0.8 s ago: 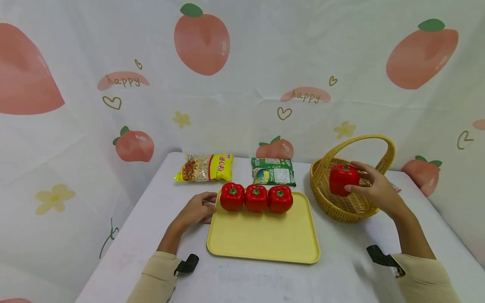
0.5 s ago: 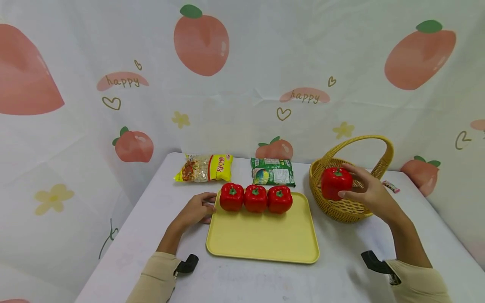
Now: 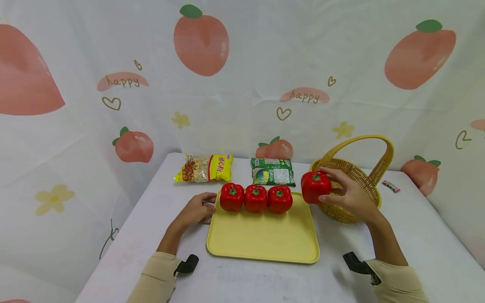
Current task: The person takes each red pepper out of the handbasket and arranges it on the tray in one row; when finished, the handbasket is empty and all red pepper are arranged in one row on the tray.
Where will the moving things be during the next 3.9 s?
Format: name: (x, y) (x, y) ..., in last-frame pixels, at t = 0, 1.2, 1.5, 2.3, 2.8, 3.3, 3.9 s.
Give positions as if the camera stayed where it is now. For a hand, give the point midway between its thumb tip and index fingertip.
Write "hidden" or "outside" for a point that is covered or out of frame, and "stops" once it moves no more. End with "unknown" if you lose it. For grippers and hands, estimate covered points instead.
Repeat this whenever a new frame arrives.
red bell pepper: (315, 187) (310, 190) (309, 191) (307, 194) (305, 197) stops
right hand: (318, 184) (311, 187) (310, 189) (309, 193) (307, 196) stops

